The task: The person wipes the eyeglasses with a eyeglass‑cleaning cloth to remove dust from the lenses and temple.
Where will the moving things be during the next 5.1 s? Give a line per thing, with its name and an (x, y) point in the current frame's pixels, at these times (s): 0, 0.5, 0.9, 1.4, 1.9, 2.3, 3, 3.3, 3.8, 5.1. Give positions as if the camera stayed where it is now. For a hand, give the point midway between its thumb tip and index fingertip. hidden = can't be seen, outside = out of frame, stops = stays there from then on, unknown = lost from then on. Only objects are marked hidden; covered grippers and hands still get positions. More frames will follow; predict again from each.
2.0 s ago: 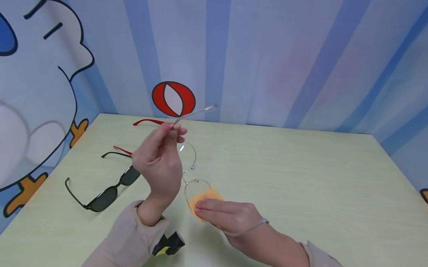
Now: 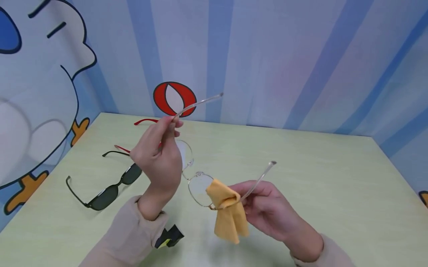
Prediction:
clear wire-frame eyeglasses: (191, 174) (194, 177) (193, 176) (192, 177) (190, 176) (187, 175) (188, 177) (194, 177) (209, 185) (222, 217)
yellow cleaning cloth: (228, 211) (217, 227) (224, 226) (229, 225) (233, 220) (238, 221) (252, 212) (268, 208) (273, 179) (241, 168)
left hand: (179, 119) (184, 122) (185, 124) (186, 129) (180, 126) (181, 130) (185, 132) (188, 128) (203, 133) (238, 157)
right hand: (233, 194) (222, 207) (230, 204) (238, 204) (244, 196) (248, 193) (260, 182) (273, 175) (278, 154) (248, 143)

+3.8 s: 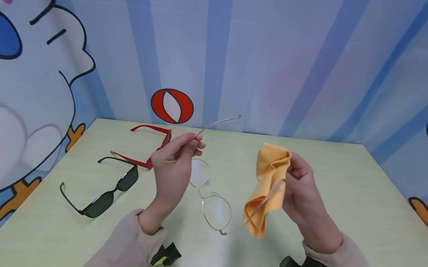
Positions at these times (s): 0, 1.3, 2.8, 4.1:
clear wire-frame eyeglasses: (206, 191) (219, 223) (228, 193) (234, 184)
yellow cleaning cloth: (269, 185) (238, 174) (294, 161) (301, 171)
left hand: (201, 139) (235, 163) (214, 157) (205, 161)
right hand: (274, 161) (245, 149) (306, 148) (310, 157)

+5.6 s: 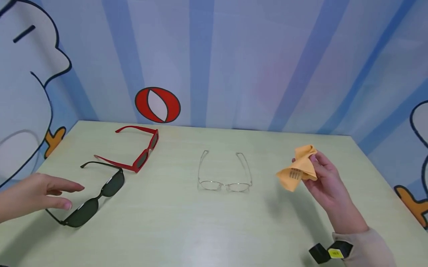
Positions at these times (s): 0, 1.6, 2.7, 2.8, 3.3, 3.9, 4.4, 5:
yellow cleaning cloth: (298, 168) (296, 171) (290, 174) (288, 174) (281, 166) (222, 170) (227, 176) (231, 192)
black sunglasses: (97, 197) (98, 198) (130, 191) (143, 188) (195, 164) (231, 173) (239, 172) (243, 175)
left hand: (90, 193) (85, 226) (129, 202) (139, 196) (183, 175) (215, 177) (223, 177) (224, 183)
right hand: (302, 151) (301, 153) (298, 157) (296, 157) (285, 152) (224, 171) (225, 179) (225, 194)

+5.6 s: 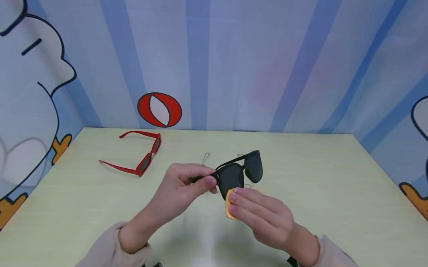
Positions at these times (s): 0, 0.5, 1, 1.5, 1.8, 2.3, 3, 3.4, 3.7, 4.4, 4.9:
yellow cleaning cloth: (231, 202) (228, 197) (234, 188) (238, 190) (229, 195) (248, 188) (236, 191) (234, 193) (234, 202) (238, 188) (239, 197)
black sunglasses: (239, 171) (243, 174) (240, 175) (235, 174) (243, 174) (239, 182) (241, 172) (249, 175) (240, 170) (247, 174) (241, 170)
left hand: (218, 175) (222, 184) (222, 184) (216, 178) (220, 182) (223, 182) (222, 174) (228, 180) (222, 173) (229, 179) (223, 175)
right hand: (228, 205) (224, 198) (231, 184) (236, 188) (226, 191) (238, 169) (237, 189) (231, 190) (233, 202) (238, 188) (239, 197)

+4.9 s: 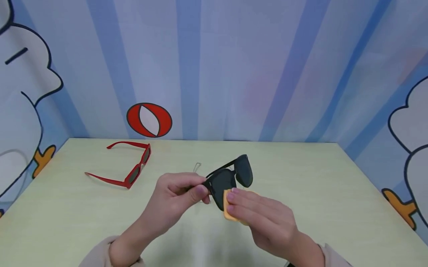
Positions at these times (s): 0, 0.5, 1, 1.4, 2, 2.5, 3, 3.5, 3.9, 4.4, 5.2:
yellow cleaning cloth: (228, 205) (220, 191) (226, 204) (234, 192) (229, 213) (235, 201) (233, 197) (224, 206) (234, 196) (227, 205) (231, 200)
black sunglasses: (230, 178) (232, 179) (224, 177) (227, 184) (223, 177) (231, 192) (222, 179) (230, 186) (227, 189) (223, 180) (225, 183)
left hand: (212, 184) (215, 186) (208, 182) (212, 189) (209, 182) (219, 197) (207, 177) (212, 185) (214, 185) (206, 180) (207, 184)
right hand: (228, 205) (222, 193) (227, 203) (234, 190) (228, 209) (228, 185) (231, 191) (220, 198) (226, 184) (225, 207) (230, 201)

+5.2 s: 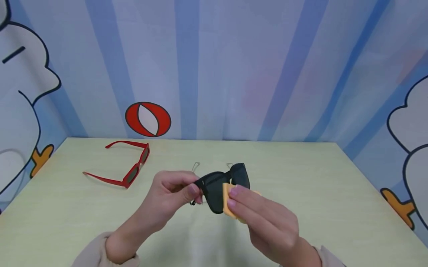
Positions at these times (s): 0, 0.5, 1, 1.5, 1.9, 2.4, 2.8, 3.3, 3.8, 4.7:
yellow cleaning cloth: (229, 201) (234, 188) (227, 184) (247, 190) (239, 189) (242, 187) (235, 185) (241, 181) (241, 181) (229, 195)
black sunglasses: (223, 183) (221, 188) (222, 191) (218, 186) (220, 192) (215, 183) (216, 189) (217, 189) (217, 194) (213, 191)
left hand: (204, 184) (202, 189) (206, 190) (194, 187) (197, 192) (190, 186) (195, 193) (195, 195) (197, 199) (195, 194)
right hand: (227, 202) (237, 186) (231, 183) (243, 183) (238, 182) (240, 179) (232, 179) (235, 173) (236, 172) (232, 184)

